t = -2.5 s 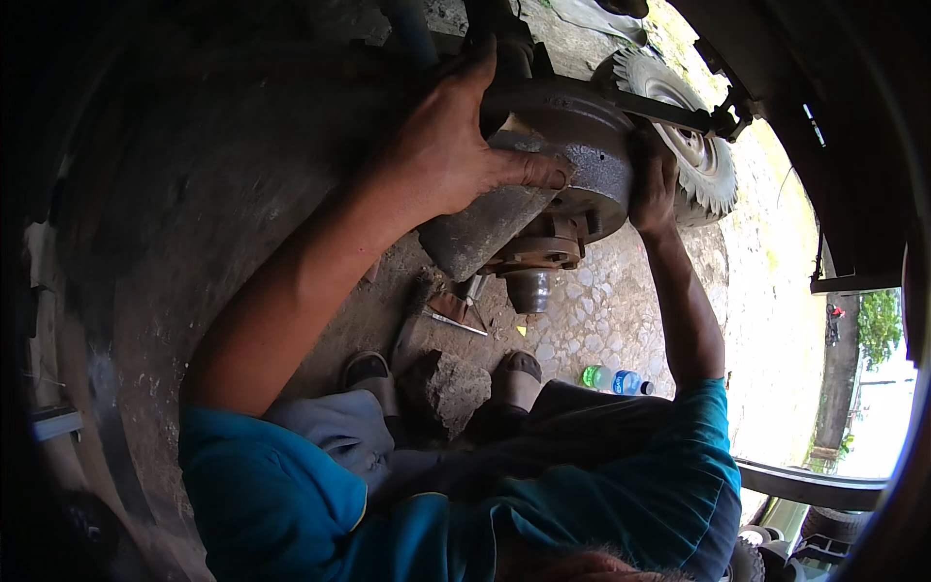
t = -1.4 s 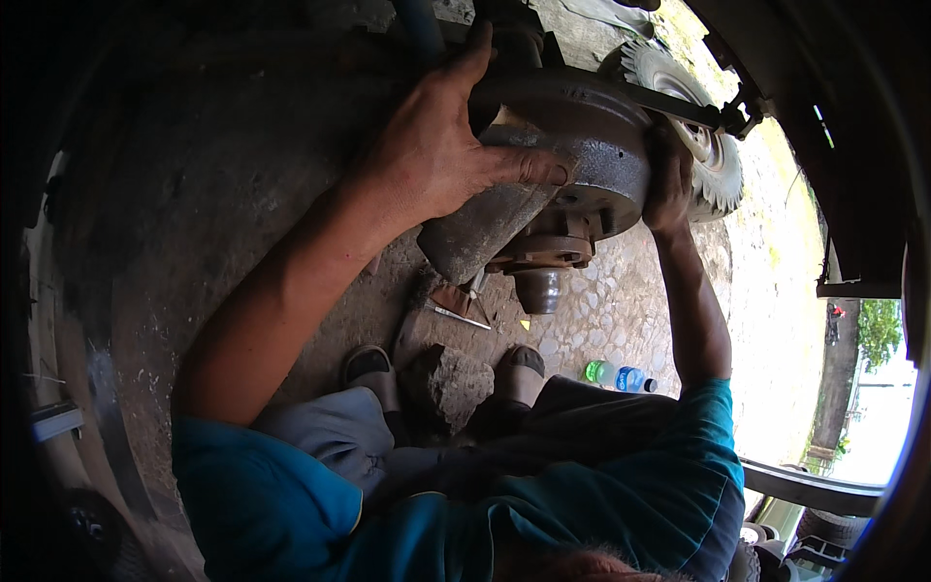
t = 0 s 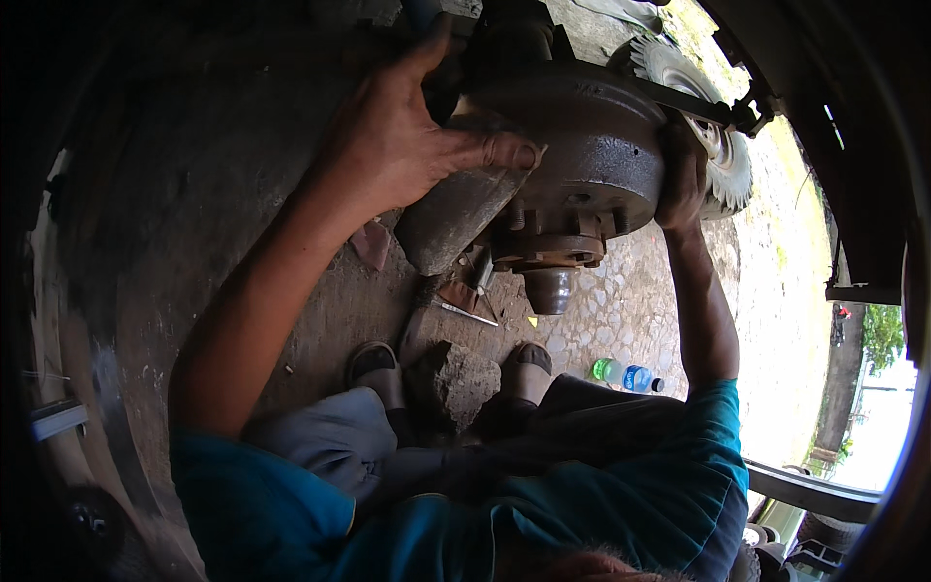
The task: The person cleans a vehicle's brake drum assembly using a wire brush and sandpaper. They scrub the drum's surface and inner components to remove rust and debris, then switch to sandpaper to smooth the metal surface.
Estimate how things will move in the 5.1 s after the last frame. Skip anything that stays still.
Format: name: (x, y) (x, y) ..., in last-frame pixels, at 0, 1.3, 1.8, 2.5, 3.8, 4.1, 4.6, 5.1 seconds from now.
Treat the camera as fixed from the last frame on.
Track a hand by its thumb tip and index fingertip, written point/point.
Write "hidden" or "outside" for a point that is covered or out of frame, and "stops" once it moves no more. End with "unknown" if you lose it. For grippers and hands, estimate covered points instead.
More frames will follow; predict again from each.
worn grey sandpaper sheet: (460, 207) (468, 190) (437, 193) (475, 189) (452, 189) (459, 196) (477, 185) (509, 189)
left hand: (505, 154)/(460, 44) (523, 138)/(471, 19) (488, 143)/(446, 43) (530, 146)/(493, 27) (515, 146)/(462, 44) (524, 143)/(481, 50) (543, 140)/(497, 36) (564, 142)/(512, 26)

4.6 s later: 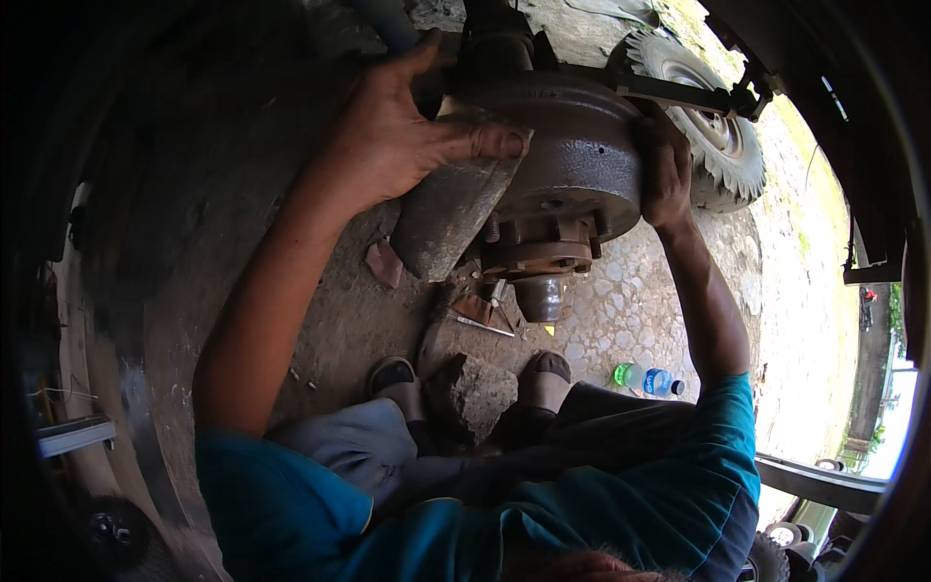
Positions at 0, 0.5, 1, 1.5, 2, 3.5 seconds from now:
worn grey sandpaper sheet: (455, 202) (487, 203) (445, 216) (450, 218) (500, 233) (495, 227)
left hand: (510, 152)/(462, 56) (533, 150)/(474, 43) (497, 158)/(437, 75) (497, 164)/(426, 58) (554, 175)/(480, 40) (544, 166)/(467, 26)
right hand: (636, 134)/(626, 107) (635, 133)/(625, 106) (642, 134)/(627, 104) (640, 131)/(622, 108) (654, 142)/(646, 110) (656, 153)/(653, 125)

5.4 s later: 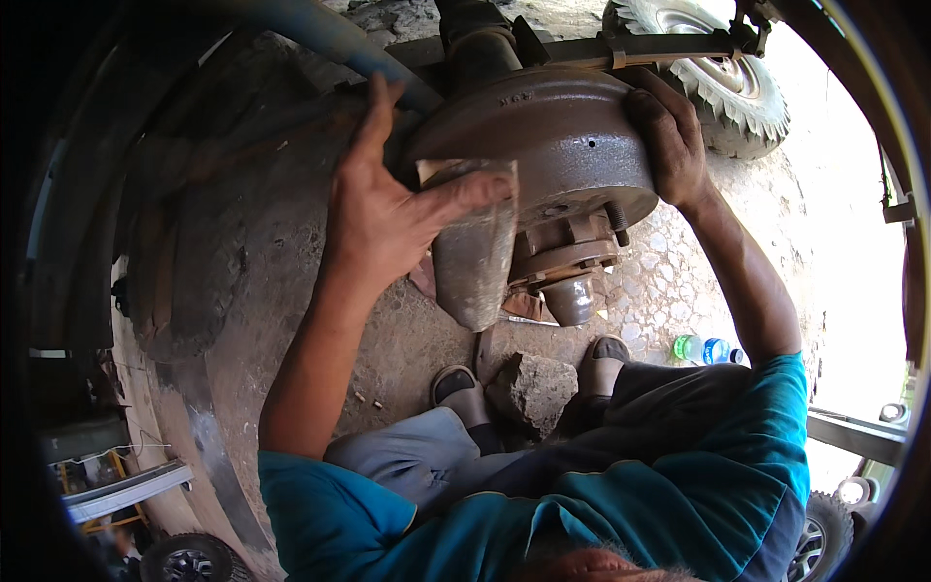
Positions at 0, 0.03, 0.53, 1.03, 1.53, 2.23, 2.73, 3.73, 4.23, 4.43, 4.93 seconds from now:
worn grey sandpaper sheet: (473, 244) (509, 226) (506, 225) (470, 249) (457, 257) (445, 267) (446, 260) (469, 245) (441, 260) (489, 229) (461, 262)
left hand: (512, 187)/(399, 78) (525, 177)/(407, 63) (527, 172)/(418, 63) (501, 195)/(391, 107) (495, 198)/(388, 99) (466, 227)/(379, 130) (469, 223)/(377, 114) (487, 200)/(405, 89) (453, 217)/(394, 130) (516, 182)/(412, 64) (477, 221)/(387, 122)
right hand: (641, 106)/(617, 85) (642, 105)/(619, 85) (636, 103)/(617, 83) (645, 105)/(626, 76) (634, 90)/(606, 78) (647, 102)/(624, 83) (658, 120)/(655, 83) (659, 124)/(654, 92) (653, 124)/(648, 85) (657, 121)/(650, 84) (648, 122)/(640, 84)

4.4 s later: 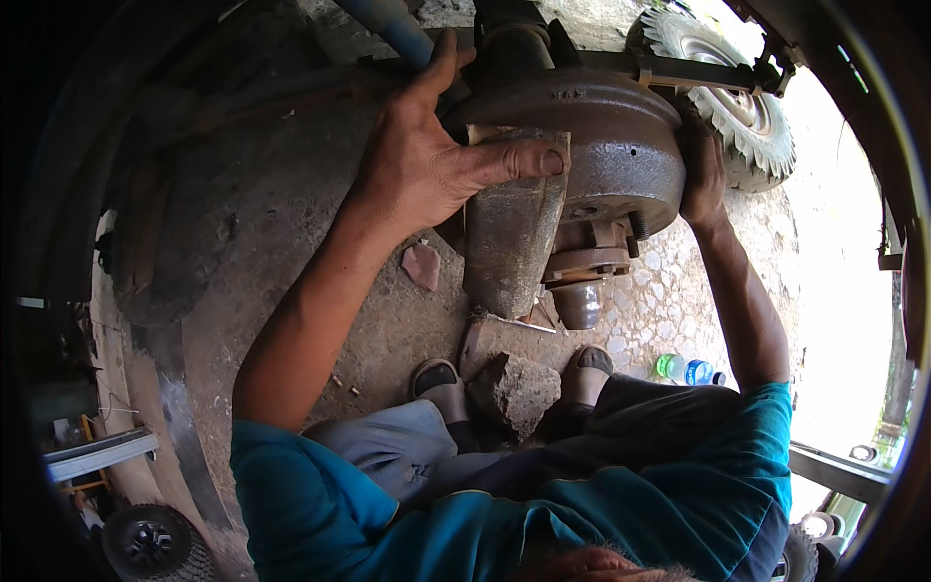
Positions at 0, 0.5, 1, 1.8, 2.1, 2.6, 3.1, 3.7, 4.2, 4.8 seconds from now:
worn grey sandpaper sheet: (512, 223) (477, 253) (463, 262) (468, 266) (487, 258) (467, 268) (502, 243) (497, 255) (481, 263) (533, 229)
left hand: (549, 178)/(455, 43) (503, 212)/(417, 98) (491, 221)/(403, 107) (488, 215)/(398, 101) (521, 212)/(429, 91) (494, 222)/(408, 104) (547, 196)/(429, 64) (526, 210)/(426, 80) (516, 212)/(418, 90) (562, 177)/(453, 47)
right hand: (678, 142)/(678, 105) (670, 141)/(668, 103) (670, 139)/(666, 102) (668, 136)/(663, 105) (675, 130)/(657, 105) (673, 125)/(649, 99) (674, 137)/(666, 103) (672, 120)/(645, 114) stops

